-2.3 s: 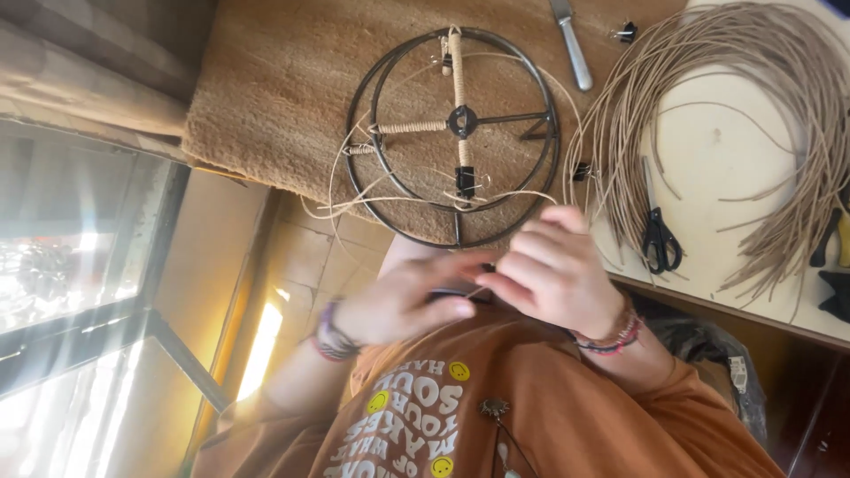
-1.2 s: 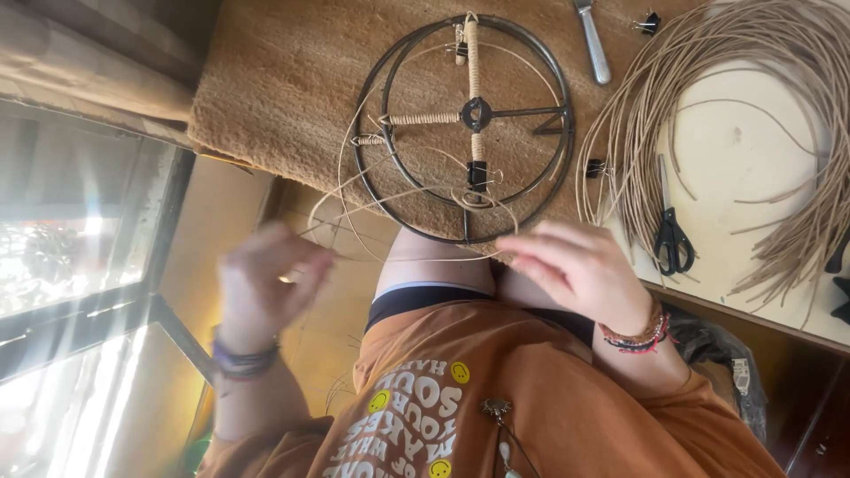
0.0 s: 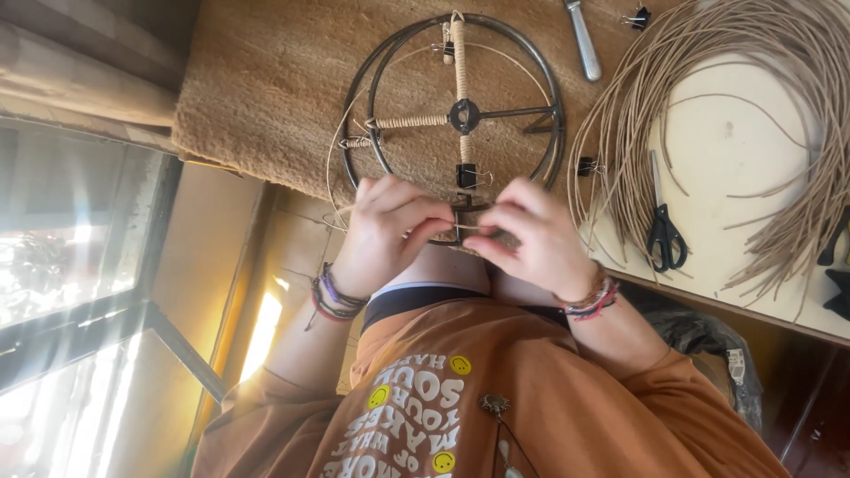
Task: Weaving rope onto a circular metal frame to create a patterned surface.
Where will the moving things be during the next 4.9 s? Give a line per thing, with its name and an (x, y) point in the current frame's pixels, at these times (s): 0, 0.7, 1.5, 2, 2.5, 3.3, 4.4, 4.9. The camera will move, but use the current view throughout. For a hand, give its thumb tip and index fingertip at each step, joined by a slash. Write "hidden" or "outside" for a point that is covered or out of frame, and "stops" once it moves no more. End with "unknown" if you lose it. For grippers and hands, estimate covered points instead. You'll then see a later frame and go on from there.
long tan rope strand: (460, 227) (484, 294) (476, 258) (454, 256) (466, 262) (475, 246) (471, 266) (460, 263)
left hand: (452, 221)/(448, 214) (395, 221)/(409, 207) (481, 246)/(475, 223) (383, 259)/(366, 215) (403, 263)/(446, 235) (408, 245)/(398, 238) (460, 237)/(464, 227) (444, 223)/(429, 242)
right hand: (476, 231)/(492, 225) (561, 243)/(578, 254) (495, 248)/(499, 247) (524, 241)/(532, 240) (506, 257)/(507, 251) (609, 198)/(614, 216) (509, 240)/(518, 244) (508, 233)/(518, 240)

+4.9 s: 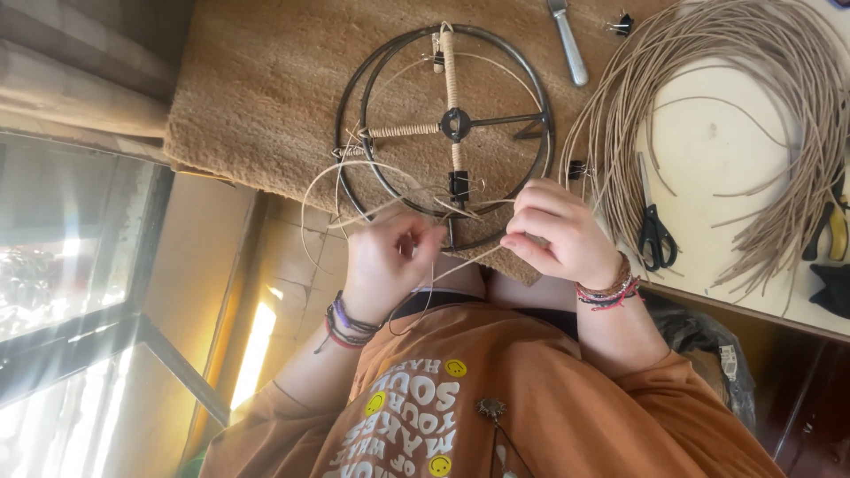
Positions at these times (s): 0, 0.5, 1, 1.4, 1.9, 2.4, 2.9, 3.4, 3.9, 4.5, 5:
long tan rope strand: (458, 266) (464, 250) (454, 229) (455, 225) (406, 217) (483, 215) (504, 240) (483, 235) (471, 236) (468, 255) (488, 296)
left hand: (440, 226)/(426, 245) (316, 240)/(395, 221) (383, 223)/(378, 223) (358, 226)/(343, 234) (351, 221)/(344, 212) (435, 220)/(431, 217) (437, 262)/(436, 252) (365, 229)/(356, 230) (369, 233)/(350, 236) (396, 263)/(426, 245) (501, 317)/(511, 278)
right hand: (505, 235)/(515, 241) (497, 243)/(505, 245) (534, 238)/(552, 245) (570, 245)/(586, 242) (521, 253)/(512, 238) (534, 212)/(556, 212) (615, 201)/(620, 232) (614, 243)/(627, 244) (588, 252)/(606, 254) (529, 282)/(539, 273) (498, 294)/(507, 289)

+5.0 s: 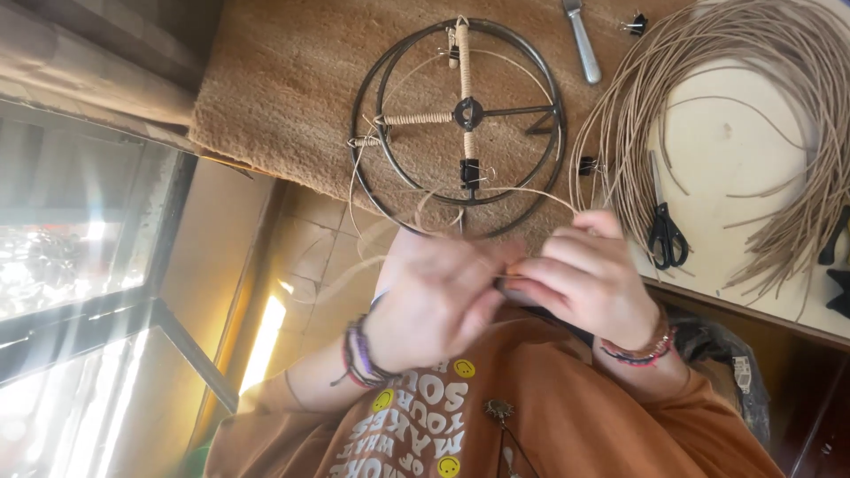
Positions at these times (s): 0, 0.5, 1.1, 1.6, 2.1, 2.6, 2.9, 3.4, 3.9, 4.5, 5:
long tan rope strand: (498, 276) (491, 271) (452, 191) (451, 184) (458, 194) (469, 229) (512, 182) (505, 178) (527, 214) (501, 218) (533, 205)
black binder clip: (470, 173) (470, 173) (471, 176) (503, 174) (533, 148) stops
left hand: (511, 293)/(522, 258) (465, 270)/(475, 265) (450, 194)/(436, 194) (402, 185)/(423, 186) (445, 195)/(423, 199) (497, 192)/(486, 174) (505, 187)/(492, 174) (476, 188)/(472, 199) (479, 195)/(488, 198) (457, 205)/(462, 214) (454, 171)/(441, 201)
right hand: (508, 276)/(517, 272) (505, 277)/(506, 266) (496, 173)/(481, 179) (520, 182)/(518, 171) (476, 190)/(470, 191) (495, 185)/(486, 186) (536, 179)/(529, 181) (508, 202)/(546, 142) (598, 217)/(592, 237) (504, 227)/(497, 229) (598, 213)/(585, 202)

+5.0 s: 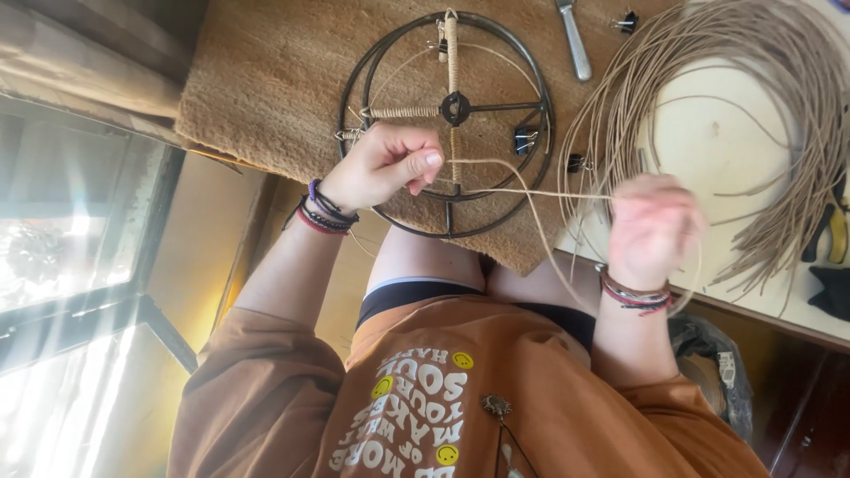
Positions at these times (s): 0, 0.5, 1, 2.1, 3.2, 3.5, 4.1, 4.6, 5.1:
long tan rope strand: (525, 193) (504, 185) (489, 194) (504, 187) (508, 183) (502, 190) (491, 195) (468, 210) (433, 222)
left hand: (445, 156)/(432, 187) (439, 180)/(433, 200) (446, 170)/(442, 192) (439, 185)/(431, 194) (443, 175)/(433, 192) (439, 173)/(432, 191) (417, 169)/(411, 185) (428, 177)/(432, 173) (446, 182)/(436, 190)
right hand: (589, 201)/(576, 190) (589, 213)/(544, 217) (523, 208)/(525, 201) (604, 178)/(614, 182) (573, 203)/(574, 203) (523, 206)/(516, 196) (595, 247)/(591, 245) (554, 257)/(545, 248) (453, 188)/(445, 189)

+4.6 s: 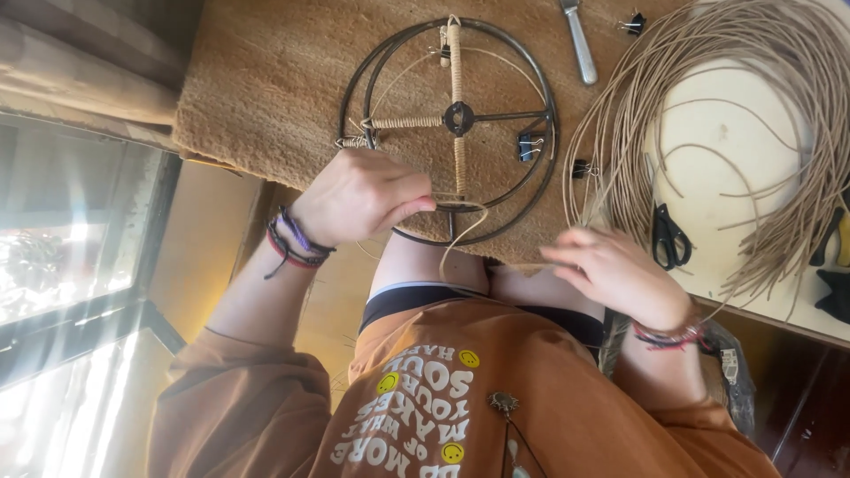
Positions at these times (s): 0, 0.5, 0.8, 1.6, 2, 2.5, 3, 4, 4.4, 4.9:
long tan rope strand: (471, 226) (435, 236) (477, 232) (471, 312) (543, 227) (525, 221) (521, 200) (515, 200) (516, 199) (501, 209)
left hand: (431, 199)/(435, 192) (449, 200)/(439, 206) (472, 171)/(477, 167) (465, 209)/(444, 225) (460, 218)/(424, 224) (462, 213)/(437, 230) (466, 202)/(439, 222) (461, 192)/(436, 217) stops
right hand: (558, 270)/(549, 260) (455, 199)/(447, 200) (513, 188)/(501, 192) (490, 236)/(476, 188) (703, 207)/(679, 231) (583, 225)/(564, 230) (487, 233)/(465, 217) (581, 211)/(591, 190) (583, 198)/(598, 184) (507, 225)/(521, 217)

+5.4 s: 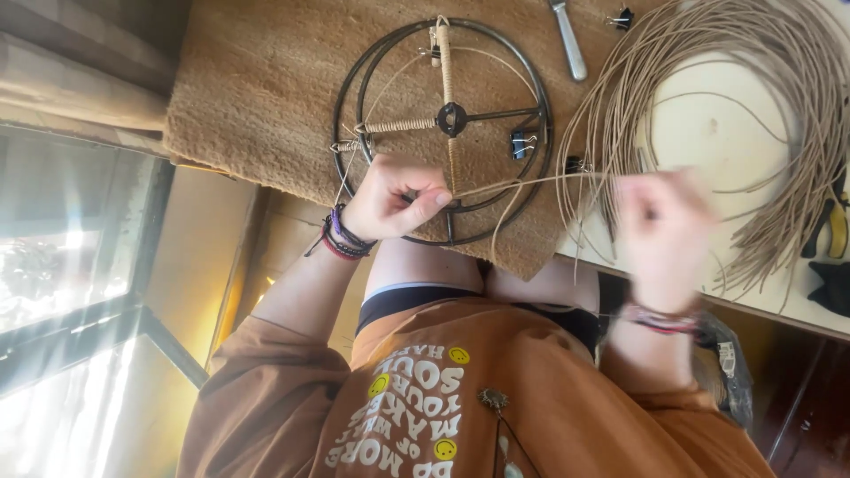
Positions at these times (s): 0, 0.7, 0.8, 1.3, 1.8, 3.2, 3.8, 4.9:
long tan rope strand: (521, 183) (510, 194) (516, 189) (516, 190) (516, 210) (555, 134) (518, 223) (529, 246)
left hand: (450, 190)/(420, 211) (451, 186)/(425, 211) (449, 185)/(424, 213) (414, 193)/(423, 204) (451, 184)/(447, 193) (494, 190)/(473, 187) (455, 206)/(443, 215) (457, 208)/(443, 231)
right hand: (628, 180)/(620, 186) (556, 198)/(557, 206) (651, 193)/(656, 206) (617, 230)/(623, 204) (465, 210)/(460, 186) (519, 187)/(507, 184) (500, 223)/(504, 186) (598, 204)/(599, 219)

